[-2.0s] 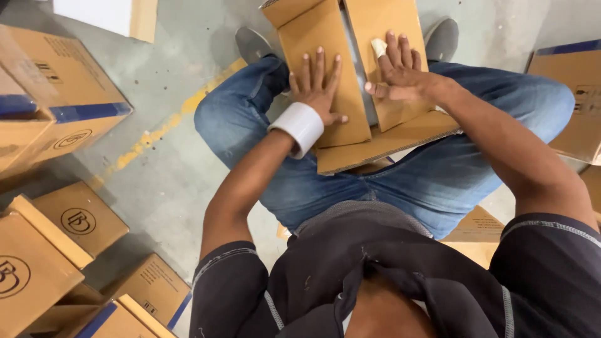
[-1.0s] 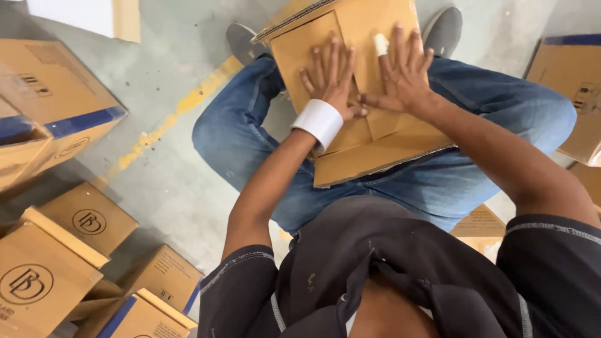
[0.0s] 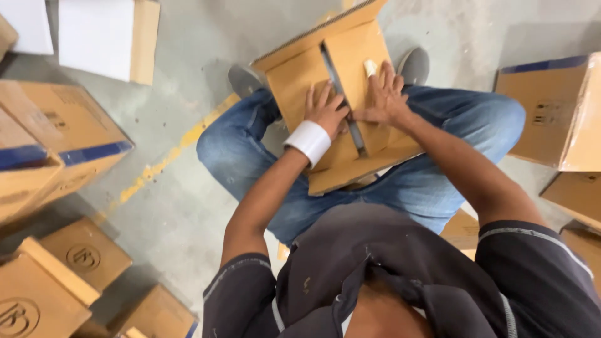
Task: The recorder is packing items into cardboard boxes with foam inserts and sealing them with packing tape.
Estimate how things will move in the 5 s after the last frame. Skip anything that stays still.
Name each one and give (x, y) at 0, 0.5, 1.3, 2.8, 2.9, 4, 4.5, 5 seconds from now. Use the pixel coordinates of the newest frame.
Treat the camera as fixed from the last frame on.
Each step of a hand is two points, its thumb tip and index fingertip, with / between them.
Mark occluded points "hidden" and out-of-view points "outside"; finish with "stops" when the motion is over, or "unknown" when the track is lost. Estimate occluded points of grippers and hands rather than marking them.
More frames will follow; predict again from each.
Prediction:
brown cardboard box: (338, 99) (341, 95) (343, 101) (349, 117) (352, 112) (344, 100) (338, 101) (330, 99)
roll of clear packing tape: (308, 143) (304, 144) (305, 142) (269, 122) (256, 154) (291, 146) (294, 149) (297, 143)
left hand: (344, 129)/(347, 112) (341, 130)/(346, 103) (338, 126)/(347, 101) (329, 114)/(329, 97) (325, 116)/(320, 89) (334, 143)/(325, 94) (330, 130)/(323, 87) (325, 117)/(321, 81)
right hand: (353, 118)/(372, 74) (350, 117)/(375, 74) (350, 120)/(374, 79) (392, 78)/(405, 78) (394, 77)/(406, 78) (442, 69)/(466, 45) unknown

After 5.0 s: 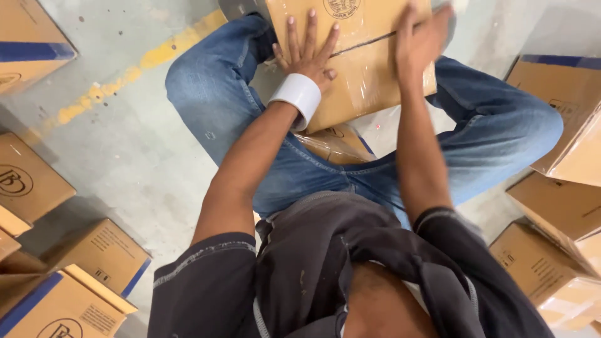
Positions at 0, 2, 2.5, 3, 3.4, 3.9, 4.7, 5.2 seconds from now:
brown cardboard box: (352, 52) (402, 245) stops
roll of clear packing tape: (296, 99) hidden hidden (375, 1) (346, 13) outside (472, 236) (512, 240)
right hand: (414, 12)/(447, 4) (386, 52)/(416, 14) (402, 79)/(453, 8) (370, 75)/outside (379, 92)/outside (476, 77)/outside (549, 301)/outside (582, 251)/outside

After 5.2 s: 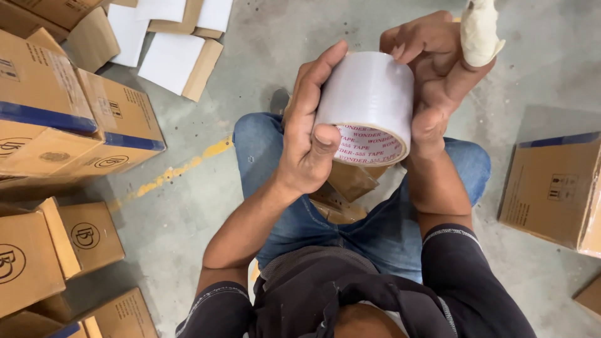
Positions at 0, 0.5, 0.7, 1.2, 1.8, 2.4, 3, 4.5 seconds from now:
roll of clear packing tape: (366, 106) (366, 113) (365, 116) (368, 118) (343, 110) (346, 104) (338, 104) (332, 100)
left hand: (324, 136)/(335, 56) (333, 141)/(340, 62) (335, 144)/(341, 67) (332, 151)/(343, 70) (385, 167)/(274, 43) (334, 116)/(257, 72) (318, 96)/(242, 61) (300, 87)/(309, 66)
right hand: (431, 137)/(488, 28) (420, 117)/(476, 41) (419, 108)/(485, 49) (425, 100)/(497, 69) (401, 97)/(422, 23) (403, 103)/outside (393, 116)/(418, 15) (364, 118)/(366, 104)

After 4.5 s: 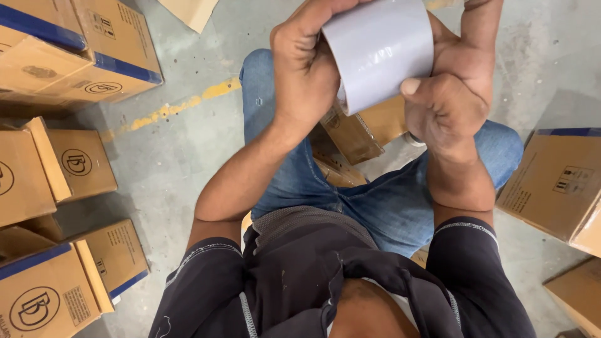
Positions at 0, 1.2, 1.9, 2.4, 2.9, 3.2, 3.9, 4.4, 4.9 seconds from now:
roll of clear packing tape: (378, 54) (372, 71) (372, 66) (377, 61) (377, 61) (380, 65) (378, 63) (389, 60) (416, 84)
left hand: (341, 31)/(363, 3) (371, 63)/(382, 28) (347, 64)/(360, 38) (351, 81)/(365, 39) (351, 77)/(346, 20) (355, 74)/(352, 25) (352, 77)/(350, 27) (364, 79)/(360, 15) (396, 108)/(392, 75)
right hand: (413, 83)/(418, 66) (402, 96)/outside (395, 106)/outside (399, 98)/outside (421, 89)/(425, 34) (416, 94)/outside (421, 95)/(520, 27) (424, 105)/(514, 77) (470, 110)/(510, 109)

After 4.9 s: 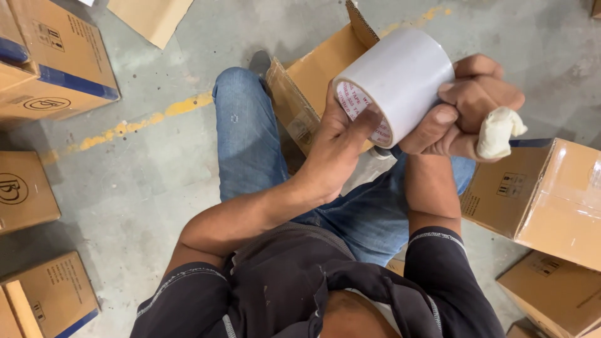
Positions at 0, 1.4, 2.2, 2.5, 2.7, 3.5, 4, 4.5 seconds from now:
roll of clear packing tape: (393, 86) (394, 93) (410, 103) (404, 102) (408, 103) (369, 62) (358, 57) (322, 36)
left hand: (374, 110)/(368, 79) (373, 110)/(372, 86) (385, 121)/(381, 101) (382, 120)/(377, 103) (384, 122)/(380, 102) (350, 88)/(350, 52) (337, 77)/(334, 49) (305, 49)/(298, 23)
right hand: (444, 109)/(480, 107) (436, 127)/(473, 127) (466, 130)/(506, 143) (468, 137)/(501, 126) (468, 128)/(493, 113) (441, 85)/(543, 79) (412, 61)/(472, 17) (370, 95)/(357, 74)

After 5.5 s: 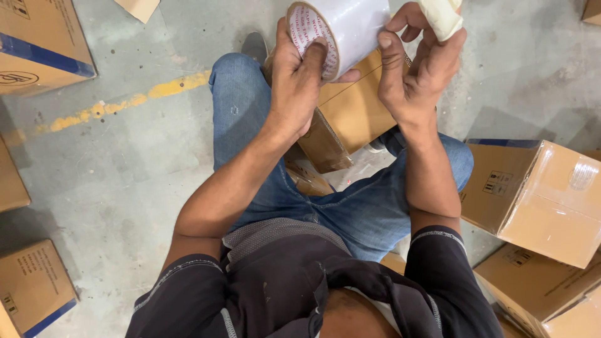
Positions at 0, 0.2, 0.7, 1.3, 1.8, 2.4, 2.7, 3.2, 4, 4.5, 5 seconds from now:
brown cardboard box: (349, 105) (349, 105) (349, 105) (349, 105) (349, 105) (349, 105) (349, 105) (349, 105) (347, 91) stops
roll of clear packing tape: (338, 33) (346, 36) (344, 36) (355, 52) (348, 56) (351, 83) (344, 90) (345, 88) (400, 81) (378, 91) (362, 91)
left hand: (319, 42)/(314, 14) (323, 42)/(322, 18) (324, 44)/(323, 24) (340, 54)/(328, 5) (342, 46)/(355, 3) (328, 94)/(343, 43) (347, 72)/(344, 57) (346, 74)/(343, 62) (343, 111)/(322, 72) (338, 108)/(334, 43) (346, 90)/(339, 43)
right hand: (384, 33)/(432, 7) (402, 34)/(460, 9) (391, 55)/(416, 32) (406, 46)/(432, 24) (386, 60)/(396, 48) (381, 51)/(402, 31) (361, 55)/(390, 31) (339, 95)/(358, 23) (370, 81)/(379, 63) (378, 77)/(388, 50) (362, 66)/(367, 55)

